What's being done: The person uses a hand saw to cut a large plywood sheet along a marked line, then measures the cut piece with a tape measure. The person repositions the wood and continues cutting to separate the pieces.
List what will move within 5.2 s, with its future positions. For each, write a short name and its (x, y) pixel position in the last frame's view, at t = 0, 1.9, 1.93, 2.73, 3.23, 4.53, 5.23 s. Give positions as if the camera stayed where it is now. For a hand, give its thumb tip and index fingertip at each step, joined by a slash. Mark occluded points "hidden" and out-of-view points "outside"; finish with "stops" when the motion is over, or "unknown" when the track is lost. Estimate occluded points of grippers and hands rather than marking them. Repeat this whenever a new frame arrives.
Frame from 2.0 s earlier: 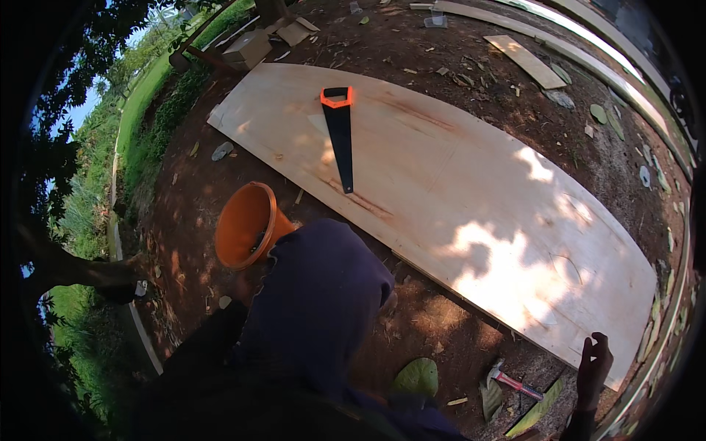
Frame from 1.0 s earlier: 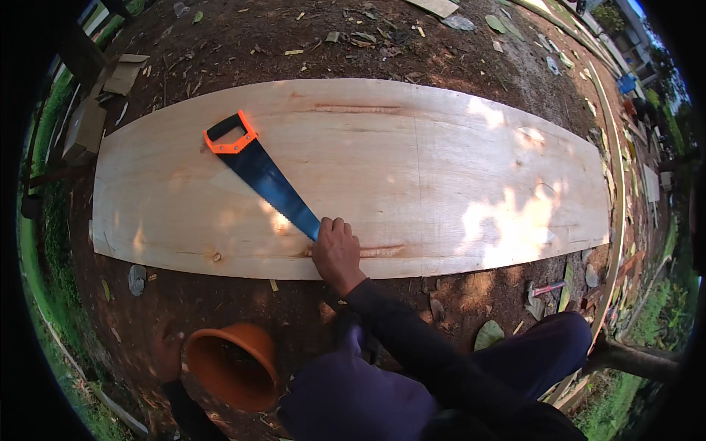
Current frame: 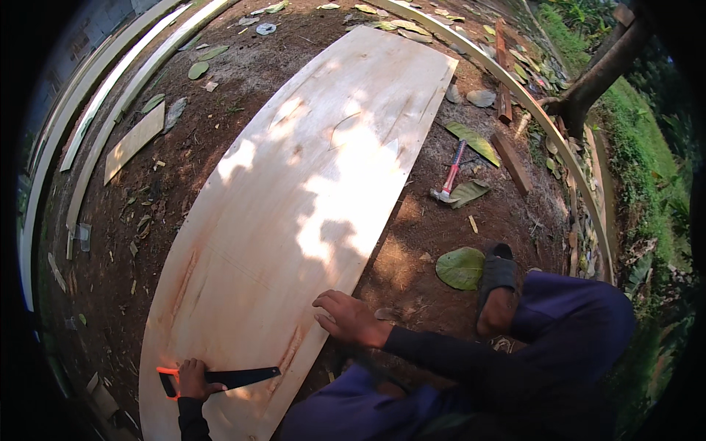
hand saw with orange handle: (215, 379) (242, 282) (237, 283) (218, 276) (211, 276) (186, 258) (185, 249)
left hand: (226, 393)/(202, 372) (221, 249)/(229, 258) (214, 246)/(220, 254) (185, 223)/(183, 224) (184, 223)/(183, 224) (182, 225)/(185, 230) (183, 227)/(185, 233)
right hand: (319, 317)/(318, 305) (306, 314)/(295, 285) (306, 315)/(294, 286) (283, 315)/(271, 285) (273, 315)/(265, 286) (241, 283)/(235, 262) (229, 276)/(224, 258)

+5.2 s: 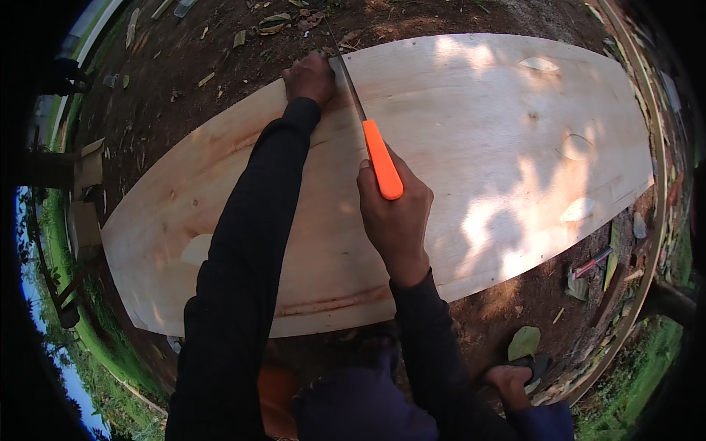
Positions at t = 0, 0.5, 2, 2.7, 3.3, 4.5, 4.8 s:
hand saw with orange handle: (361, 110) (358, 73) (355, 115) (350, 56) (354, 55) (362, 155) (354, 95)
right hand: (366, 178)/(376, 149) (364, 133)/(370, 130) (358, 172)/(372, 142) (352, 100)/(358, 89) (353, 109)/(360, 91) (365, 207)/(380, 173) (355, 162)/(368, 133)

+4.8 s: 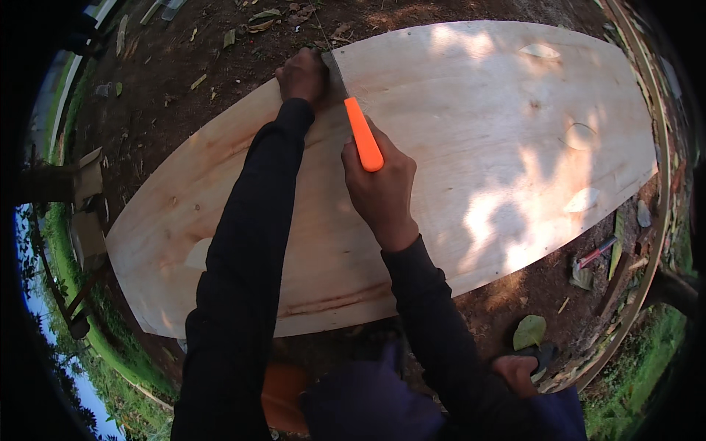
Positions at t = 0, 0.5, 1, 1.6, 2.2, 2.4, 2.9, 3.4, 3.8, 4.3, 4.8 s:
hand saw with orange handle: (345, 92) (350, 114) (354, 132) (346, 92) (345, 113) (379, 201) (376, 205) (373, 197) (391, 219) (374, 193) (367, 169)
left hand: (315, 53)/(311, 62) (314, 54)/(309, 63) (314, 56)/(310, 65) (314, 51)/(311, 62) (312, 55)/(310, 65) (313, 53)/(310, 64) (306, 54)/(303, 66) (301, 52)/(301, 60) (301, 122)/(293, 102) stops
right hand: (350, 160)/(362, 129) (357, 184)/(372, 150) (361, 197)/(374, 166) (355, 162)/(364, 132) (356, 180)/(366, 146) (384, 276)/(402, 239) (378, 280)/(400, 242) (379, 274)/(397, 239) (400, 301)/(417, 267) (385, 258)/(399, 222) (381, 239)/(393, 204)

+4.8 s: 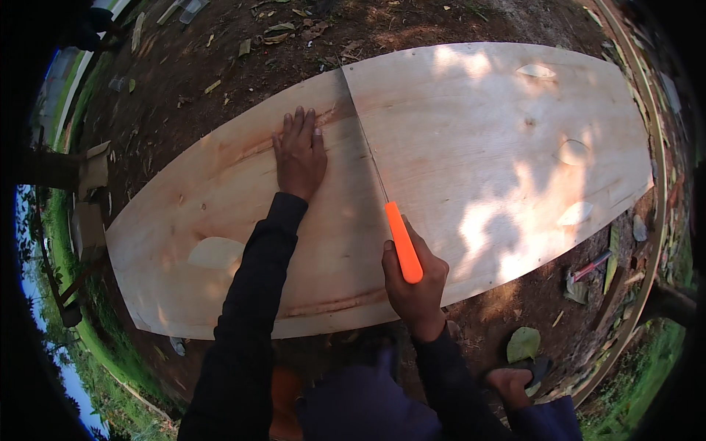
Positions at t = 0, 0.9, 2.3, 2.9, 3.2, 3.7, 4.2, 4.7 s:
hand saw with orange handle: (379, 176) (372, 117) (376, 160) (375, 124) (393, 211) (386, 199) (384, 184) (381, 165)
right hand: (387, 244)/(401, 211) (368, 189)/(384, 158) (382, 230)/(396, 198) (376, 192)/(389, 163) (396, 274)/(411, 243) (388, 267)/(406, 233) (389, 252)/(404, 217) (387, 232)/(398, 204)

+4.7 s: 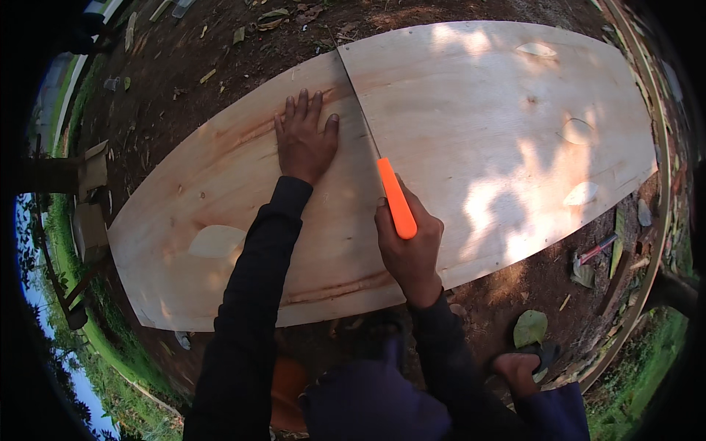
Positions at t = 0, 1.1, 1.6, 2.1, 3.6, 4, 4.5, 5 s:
hand saw with orange handle: (374, 143) (370, 131) (369, 139) (376, 145) (369, 136) (368, 131) (375, 91) (393, 144)
large plywood sheet: (371, 171) (371, 171) (371, 171) (371, 171) (371, 171) (371, 171) (369, 146) (384, 130)
left hand: (333, 118)/(316, 93) (331, 118)/(315, 94) (327, 120)/(311, 96) (326, 116)/(313, 95) (357, 205)/(340, 169) (399, 297)/(387, 252) (379, 266)/(386, 222) (360, 257)/(355, 198)
right hand: (384, 212)/(394, 182) (378, 199)/(387, 166) (377, 213)/(389, 179) (390, 221)/(399, 186) (367, 192)/(381, 163) (369, 190)/(385, 159) (372, 150)/(387, 123) (392, 218)/(411, 185)

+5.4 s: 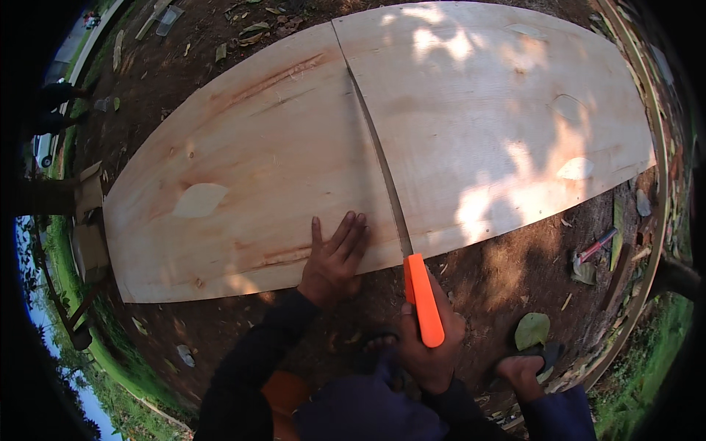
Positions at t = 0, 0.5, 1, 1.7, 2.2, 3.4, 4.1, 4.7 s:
hand saw with orange handle: (399, 215) (411, 220) (436, 223) (427, 217) (421, 213) (402, 114) (410, 151) (427, 217)
large plywood sheet: (375, 138) (387, 149) (412, 146) (405, 142) (401, 138) (402, 129) (410, 147) (409, 146)
left hand: (357, 269)/(363, 229) (369, 268)/(381, 244) (370, 263)/(382, 224) (346, 272)/(343, 224) (346, 269)/(343, 223) (353, 270)/(351, 226) (349, 270)/(344, 222) (347, 273)/(343, 225)
right hand: (402, 306)/(423, 267) (414, 310)/(435, 271) (437, 314)/(460, 269) (430, 293)/(446, 250) (429, 291)/(443, 250) (412, 181)/(419, 148) (414, 224)/(429, 184) (429, 286)/(444, 247)

